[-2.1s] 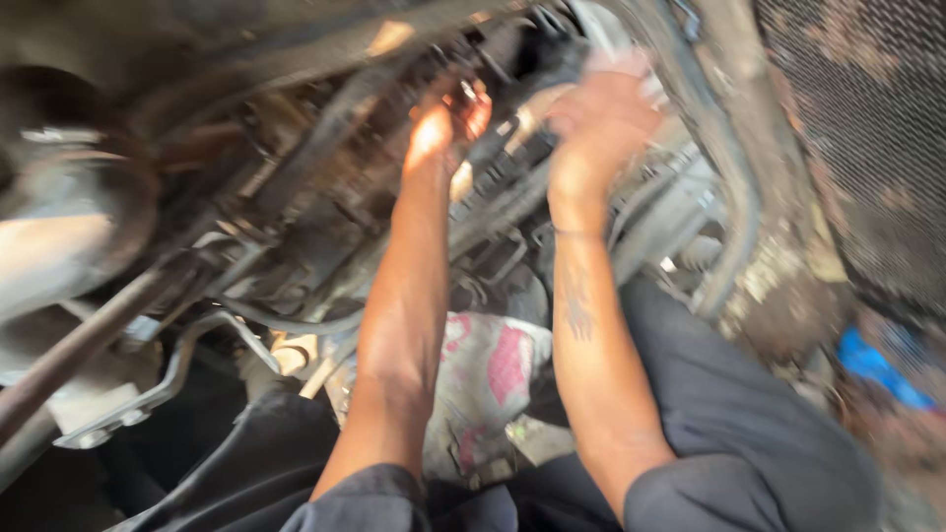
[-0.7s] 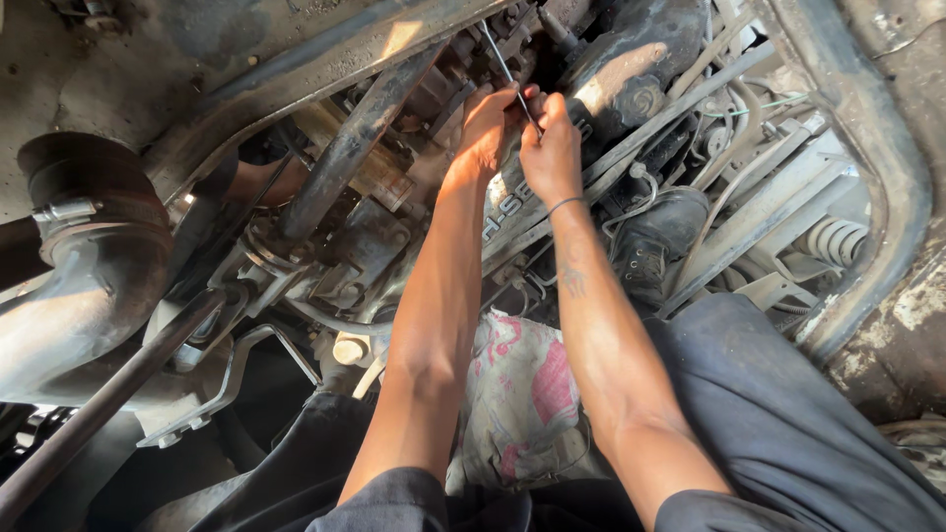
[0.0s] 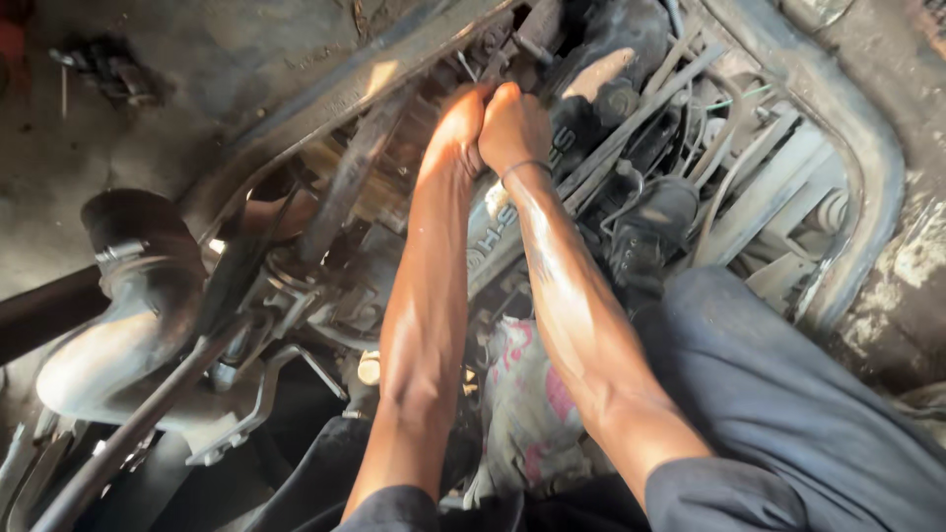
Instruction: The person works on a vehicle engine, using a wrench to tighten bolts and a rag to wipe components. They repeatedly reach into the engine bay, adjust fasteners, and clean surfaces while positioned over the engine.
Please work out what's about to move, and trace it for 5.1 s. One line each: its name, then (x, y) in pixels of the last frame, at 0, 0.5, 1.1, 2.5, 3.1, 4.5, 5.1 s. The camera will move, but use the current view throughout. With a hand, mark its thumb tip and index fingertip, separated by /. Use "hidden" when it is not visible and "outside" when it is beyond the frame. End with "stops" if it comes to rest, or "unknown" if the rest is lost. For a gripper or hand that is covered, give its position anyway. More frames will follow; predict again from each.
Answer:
small steel combination wrench: (479, 83) (488, 86) (486, 96) (482, 81) (492, 100) (489, 84) (487, 93)
left hand: (499, 66)/(524, 81) (490, 55)/(508, 56) (483, 77)/(501, 77) (495, 91)/(505, 88) (495, 100)/(510, 91) (492, 76)/(520, 74) (504, 94)/(536, 106)
right hand: (491, 93)/(495, 103) (502, 111)/(506, 120) (496, 124)/(496, 114) (488, 107)/(492, 111) (509, 124)/(497, 89) (502, 111)/(498, 109) (507, 118)/(501, 110)

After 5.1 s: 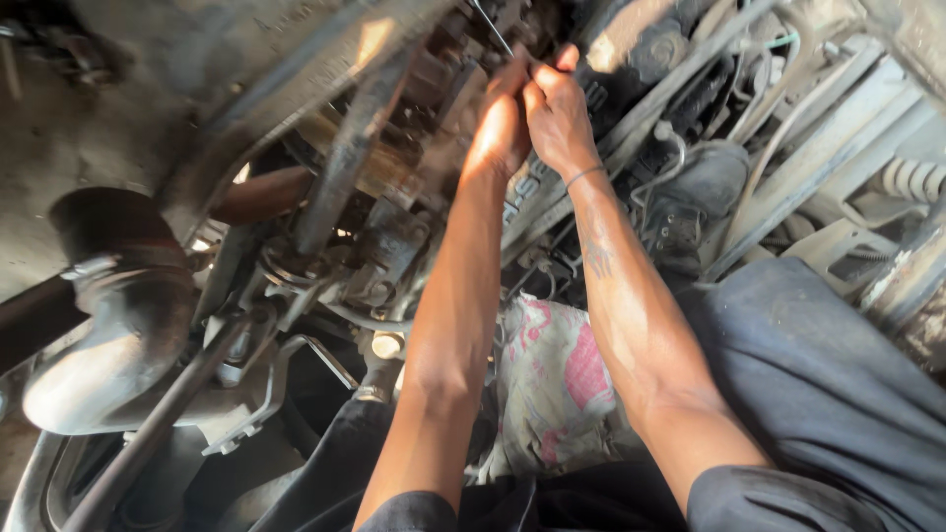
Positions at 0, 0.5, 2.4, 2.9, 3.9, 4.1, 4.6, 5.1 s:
small steel combination wrench: (501, 38) (496, 35) (524, 58) (517, 55) (547, 16) (544, 16) (523, 34) (498, 53)
long steel offset ring spanner: hidden hidden hidden (579, 59) (586, 97) (587, 97) (593, 96) (629, 102)
left hand: (521, 40)/(559, 53) (523, 25)/(555, 36) (513, 33)/(547, 45) (510, 9)/(542, 31) outside outside outside (503, 26)/(564, 32)
right hand: (524, 70)/(518, 59) (507, 53)/(511, 57) outside (550, 41)/(551, 78) (515, 43)/(523, 52) (514, 35)/(527, 44) (564, 14)/(561, 51) (587, 83)/(597, 104)

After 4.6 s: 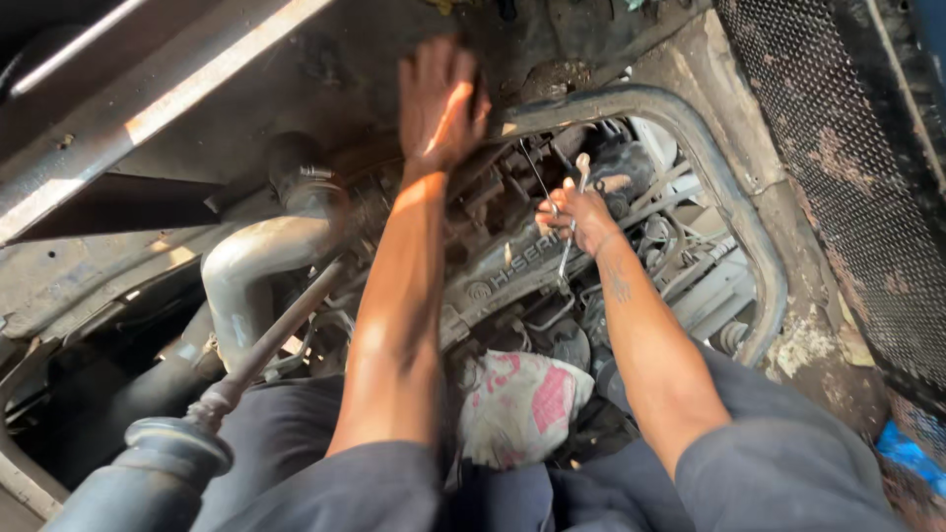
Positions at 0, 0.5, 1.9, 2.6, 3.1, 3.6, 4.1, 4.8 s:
long steel offset ring spanner: (572, 225) (593, 235) (559, 248) (560, 247) (563, 242) (572, 239) (574, 226) hidden
left hand: (497, 93)/(485, 59) (548, 162)/(579, 177) (561, 179)/(571, 188) (545, 199)/(546, 204) (570, 240)/(584, 249) (592, 232)/(595, 251) (582, 218)/(601, 238) (614, 140)/(608, 130)
right hand: (567, 174)/(557, 193) (572, 215)/(572, 231) (563, 260)/(566, 276) (561, 247)/(558, 288) (556, 250)/(548, 282) (574, 251)/(563, 278) (575, 237)/(569, 260) (584, 148)/(590, 162)

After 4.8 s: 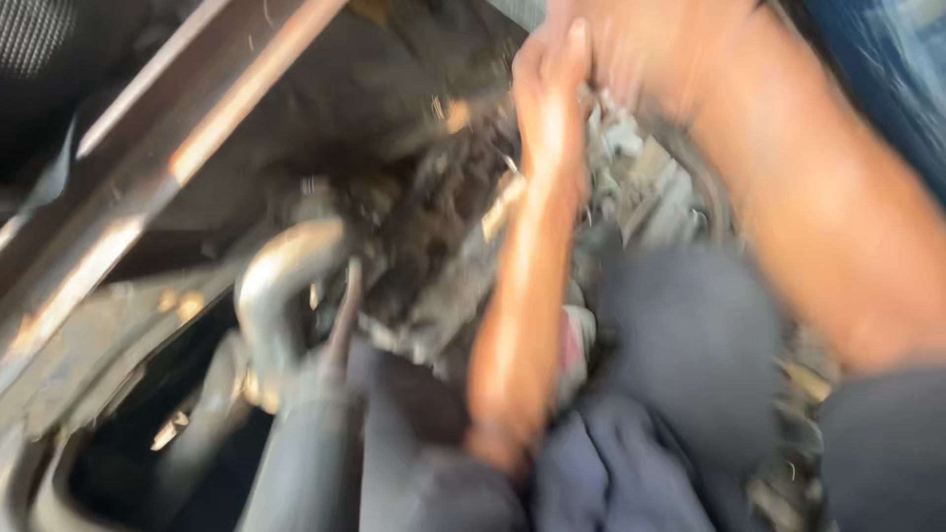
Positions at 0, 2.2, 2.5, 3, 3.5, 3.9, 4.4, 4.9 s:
small steel combination wrench: hidden (499, 144) (490, 150) (494, 152) (498, 155) (487, 145) (467, 150) (475, 143)
left hand: (569, 110)/(557, 104) (376, 62)/(333, 41) (377, 62)/(336, 43) (374, 65)/(336, 42) (350, 64)/(310, 44) (336, 60)/(288, 46) (353, 58)/(313, 47) (359, 60)/(323, 47)
right hand: (539, 125)/(547, 136) (534, 91)/(555, 72) (492, 162)/(501, 164) (503, 149)/(508, 148) (496, 166)/(497, 174) (484, 151)/(485, 154) (469, 159)/(465, 162) (453, 136)/(448, 146)

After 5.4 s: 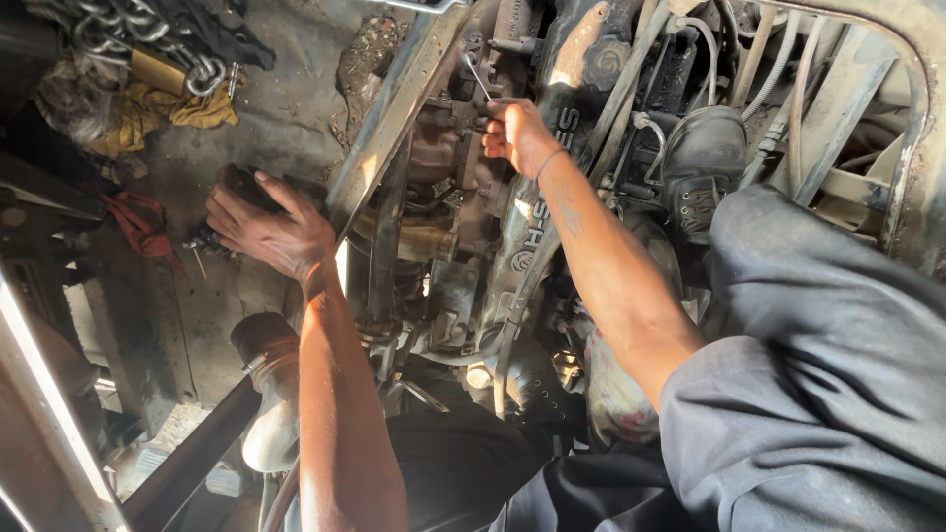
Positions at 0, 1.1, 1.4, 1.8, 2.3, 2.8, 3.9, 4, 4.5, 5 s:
small steel combination wrench: (479, 81) hidden hidden hidden (465, 107) (467, 107) hidden hidden (471, 103) (469, 105)
right hand: (475, 102)/(474, 103) (458, 66)/(451, 85) (463, 56)/(446, 72) (465, 64)/(451, 84) (483, 124)/(472, 105) (480, 127)/(476, 111) (452, 98)/(442, 97) (455, 92)/(451, 93) (478, 121)/(464, 104) (488, 131)/(461, 94)

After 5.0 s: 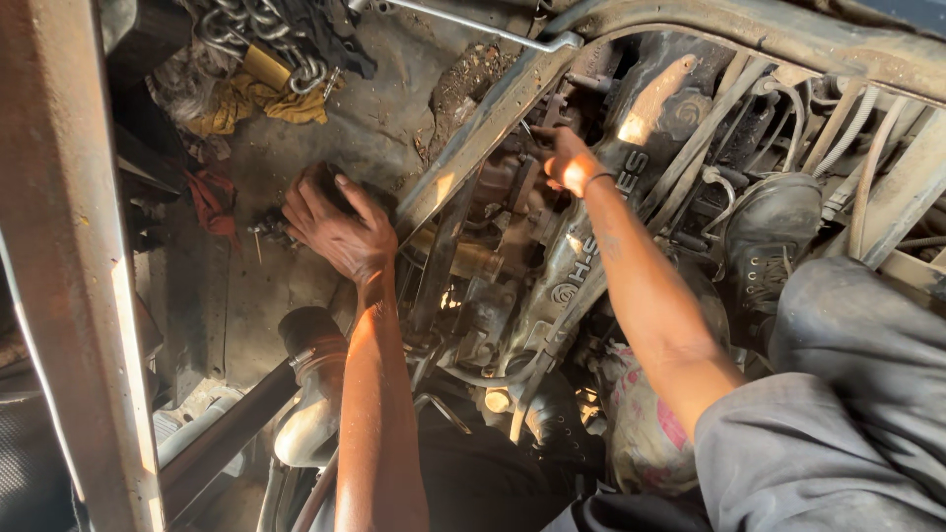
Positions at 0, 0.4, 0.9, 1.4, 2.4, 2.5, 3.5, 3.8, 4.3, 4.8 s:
right hand: (546, 164)/(525, 124) (532, 135)/(522, 129) (552, 162)/(533, 133) (530, 137)/(521, 126) (531, 139)/(532, 135) (519, 119)/(507, 122) (527, 132)/(522, 133) (536, 153)/(524, 125) (553, 161)/(540, 133) (525, 133)/(516, 131)

